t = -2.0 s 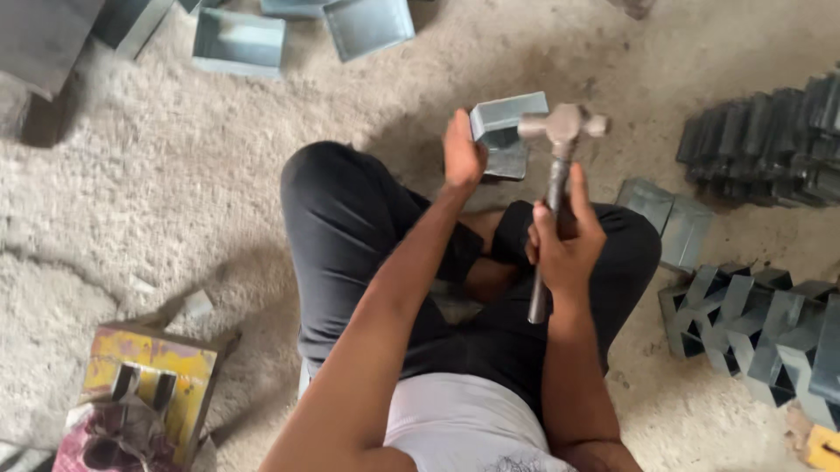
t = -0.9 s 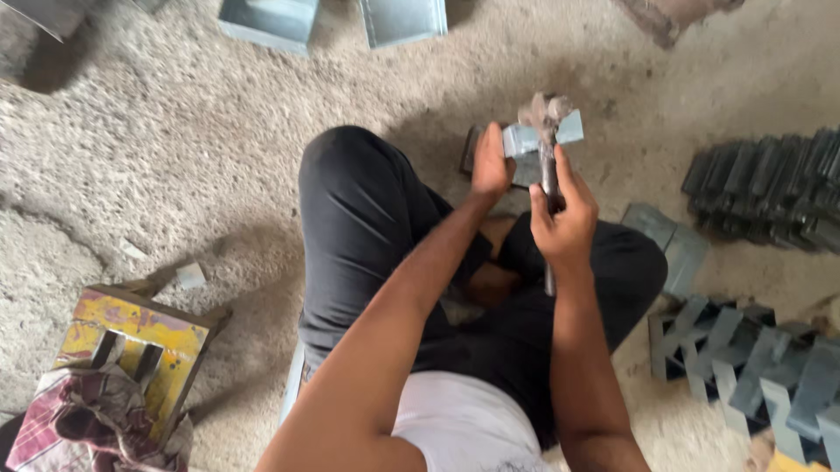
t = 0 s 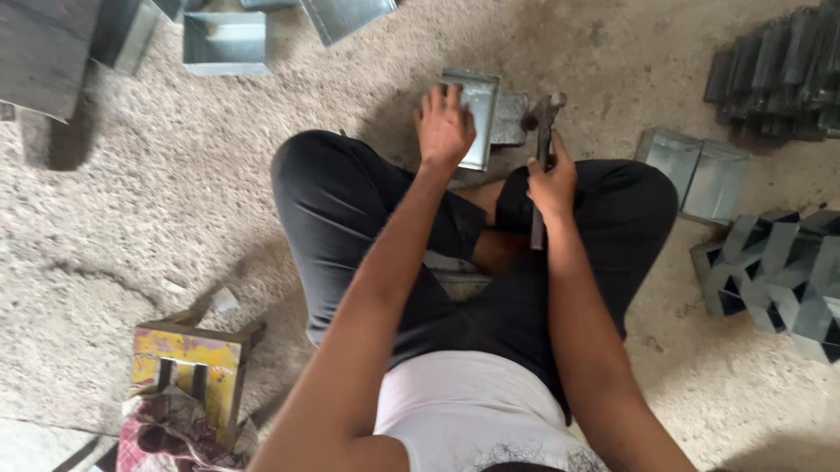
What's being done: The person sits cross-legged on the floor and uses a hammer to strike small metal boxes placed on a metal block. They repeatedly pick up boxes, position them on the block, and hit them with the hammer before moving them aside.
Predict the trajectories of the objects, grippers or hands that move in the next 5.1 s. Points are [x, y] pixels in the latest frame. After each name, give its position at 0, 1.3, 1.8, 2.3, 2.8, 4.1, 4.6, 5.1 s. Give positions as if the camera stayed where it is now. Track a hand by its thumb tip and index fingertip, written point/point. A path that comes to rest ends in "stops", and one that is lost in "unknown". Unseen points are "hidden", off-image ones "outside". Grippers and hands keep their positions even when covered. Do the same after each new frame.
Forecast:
ball-peen hammer: [542, 155] [532, 145] [546, 182] [520, 202] [595, 160] [530, 163] [534, 138] [534, 124]
small galvanized metal box: [470, 118] [460, 115] [462, 120] [472, 121] [518, 73] [455, 134] [463, 131] [460, 139]
left hand: [466, 114]/[456, 86] [444, 98]/[440, 60] [470, 115]/[461, 111] [488, 97]/[475, 101] [471, 80]/[476, 104] [464, 117]/[472, 99] [454, 106]/[483, 89] [454, 99]/[478, 87]
right hand: [530, 160]/[550, 128] [525, 146]/[543, 109] [530, 192]/[556, 160] [510, 203]/[520, 169] [564, 198]/[615, 172] [525, 183]/[545, 156] [525, 160]/[547, 134] [529, 140]/[535, 103]

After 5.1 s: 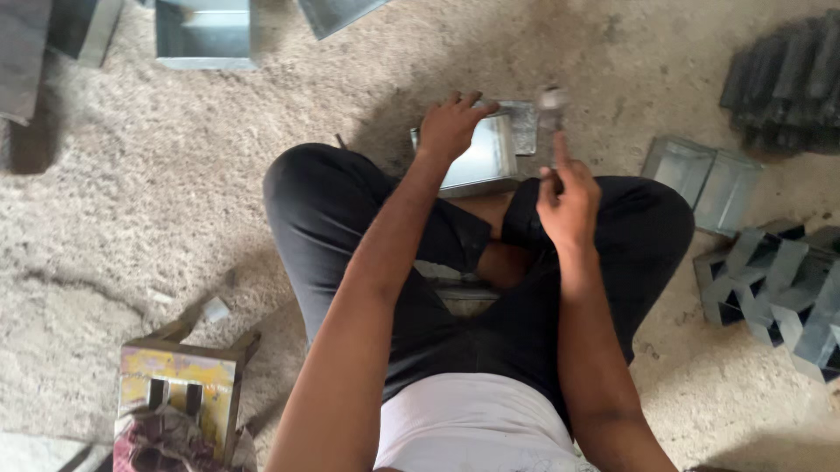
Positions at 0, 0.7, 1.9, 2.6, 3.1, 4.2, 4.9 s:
ball-peen hammer: [555, 151] [521, 197] [579, 155] [565, 190] [515, 160] [692, 163] [593, 154]
small galvanized metal box: [472, 155] [474, 178] [474, 135] [521, 92] [520, 97] [500, 119] [480, 110]
left hand: [468, 113]/[494, 99] [469, 145]/[493, 126] [489, 124]/[489, 120] [485, 125]/[475, 107] [492, 126]/[483, 104] [468, 136]/[469, 113] [451, 123]/[440, 92]
right hand: [549, 167]/[558, 130] [525, 212]/[527, 177] [568, 168]/[593, 131] [543, 221]/[583, 174] [502, 179]/[518, 130] [642, 182]/[718, 145] [578, 180]/[605, 139]

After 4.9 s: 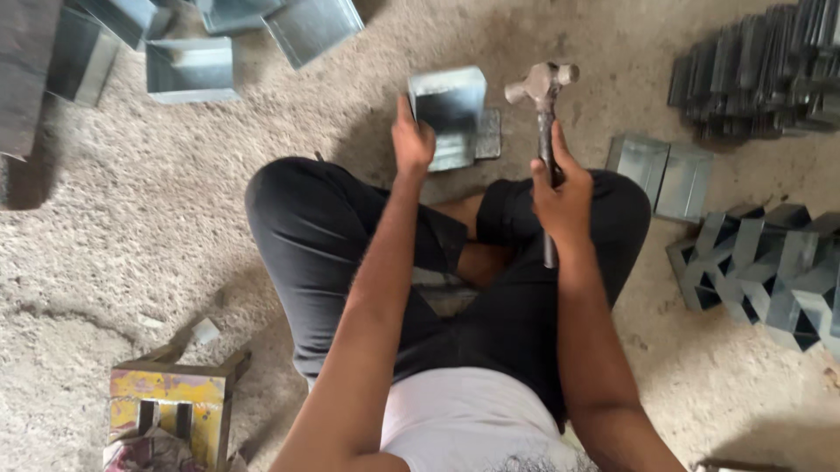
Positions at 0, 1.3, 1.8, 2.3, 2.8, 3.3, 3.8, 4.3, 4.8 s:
ball-peen hammer: [546, 144] [508, 137] [525, 153] [542, 130] [538, 147] [531, 178] [512, 176] [540, 210] [540, 210]
small galvanized metal box: [448, 118] [442, 139] [427, 148] [440, 92] [448, 121] [447, 116] [429, 126] [350, 52] outside
left hand: [421, 132]/[409, 104] [414, 126]/[417, 80] [409, 131]/[398, 95] [450, 111]/[446, 93] [466, 99]/[456, 106] [467, 140]/[464, 127] [405, 137]/[398, 120] [351, 76]/[315, 32] [424, 167]/[420, 151]
right hand: [535, 168]/[556, 130] [506, 150]/[517, 116] [513, 159]/[533, 130] [522, 143]/[555, 114] [535, 168]/[560, 141] [522, 177]/[532, 152] [515, 175]/[511, 167] [702, 236]/[727, 224] [602, 244]/[615, 224]

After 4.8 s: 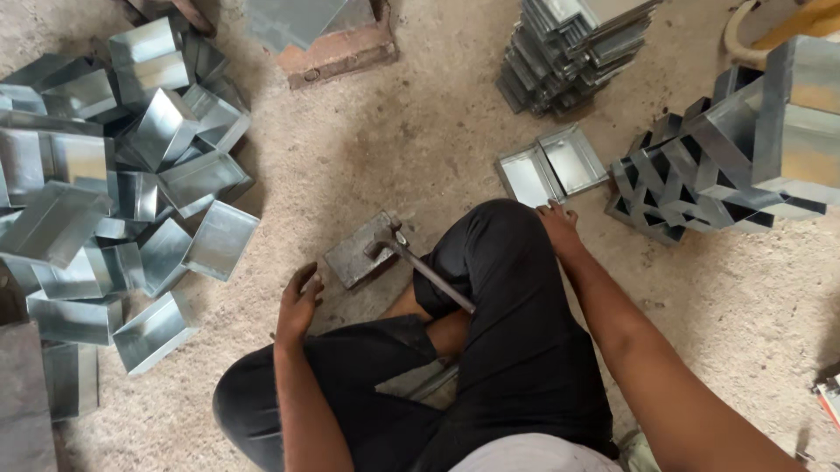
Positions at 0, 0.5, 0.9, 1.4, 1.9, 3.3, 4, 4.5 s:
ball-peen hammer: [420, 266] [420, 266] [420, 266] [420, 266] [428, 237] [385, 214] [360, 260] [397, 206]
small galvanized metal box: [530, 178] [587, 267] [525, 133] [320, 248] [348, 234] [363, 195] [355, 195] [340, 230]
left hand: [316, 275]/[313, 262] [329, 255]/[327, 245] [304, 246]/[301, 238] [302, 245]/[290, 221] [327, 225]/[333, 201] [361, 217]/[328, 205] [356, 214]/[324, 200] [349, 219]/[346, 208]
right hand: [526, 231]/[527, 207] [561, 283]/[559, 274] [539, 164]/[537, 154] [350, 260]/[340, 262] [415, 231]/[412, 218] [400, 221]/[402, 174] [376, 256]/[367, 220] [405, 208]/[416, 157]

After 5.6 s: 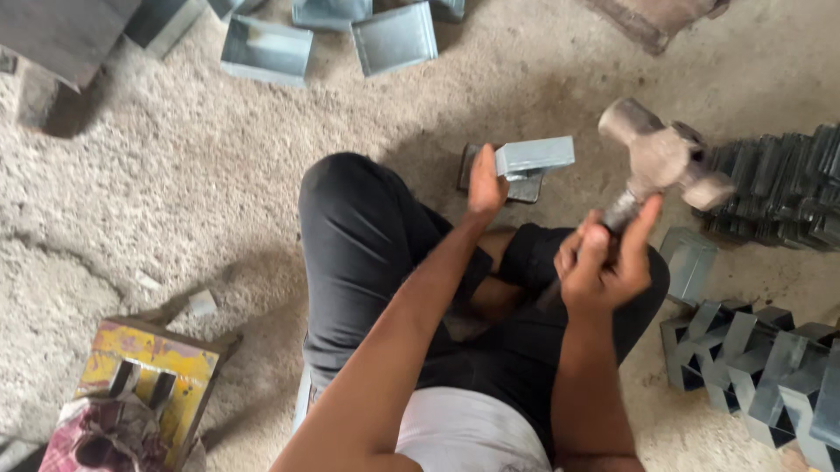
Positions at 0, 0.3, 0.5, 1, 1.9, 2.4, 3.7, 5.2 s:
ball-peen hammer: [622, 210] [559, 198] [534, 197] [547, 202] [540, 248] [545, 215] [582, 235] [596, 260]
small galvanized metal box: [534, 157] [532, 165] [539, 156] [529, 154] [478, 155] [494, 144] [480, 168] [534, 162]
left hand: [498, 176]/[500, 152] [503, 177]/[496, 148] [503, 175]/[501, 157] [503, 174]/[499, 152] [495, 159]/[492, 121] [498, 157]/[498, 117] [488, 210]/[488, 201] [496, 155]/[493, 171]
right hand: [598, 226]/[653, 192] [546, 198]/[564, 159] [523, 199]/[536, 165] [541, 198]/[560, 161] [533, 237]/[550, 217] [536, 225]/[557, 200] [562, 241]/[597, 215] [574, 266]/[613, 239]

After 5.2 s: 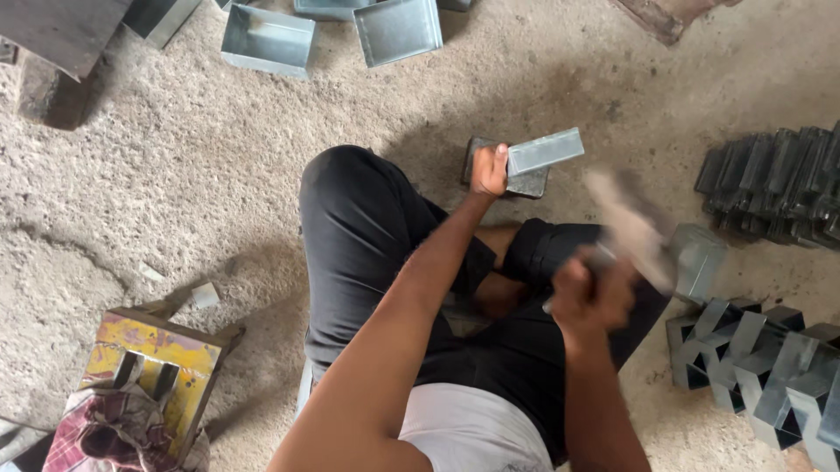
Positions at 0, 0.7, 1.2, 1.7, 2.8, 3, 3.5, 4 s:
ball-peen hammer: [604, 252] [576, 214] [568, 243] [537, 233] [551, 227] [573, 207] [579, 223] [555, 227]
small galvanized metal box: [543, 152] [541, 138] [467, 170] [474, 192] [481, 193] [486, 182] [487, 189] [476, 190]
left hand: [504, 144]/[501, 161] [500, 148]/[498, 155] [500, 180]/[498, 172] [460, 173]/[469, 129] [460, 165]/[478, 124] [460, 165]/[476, 124] [459, 168]/[478, 125] [455, 171]/[464, 130]
right hand: [581, 258]/[621, 231] [560, 235]/[589, 200] [560, 235]/[586, 209] [532, 226]/[556, 203] [545, 213]/[568, 189] [559, 217]/[587, 195] [566, 222]/[596, 201] [549, 221]/[576, 198]

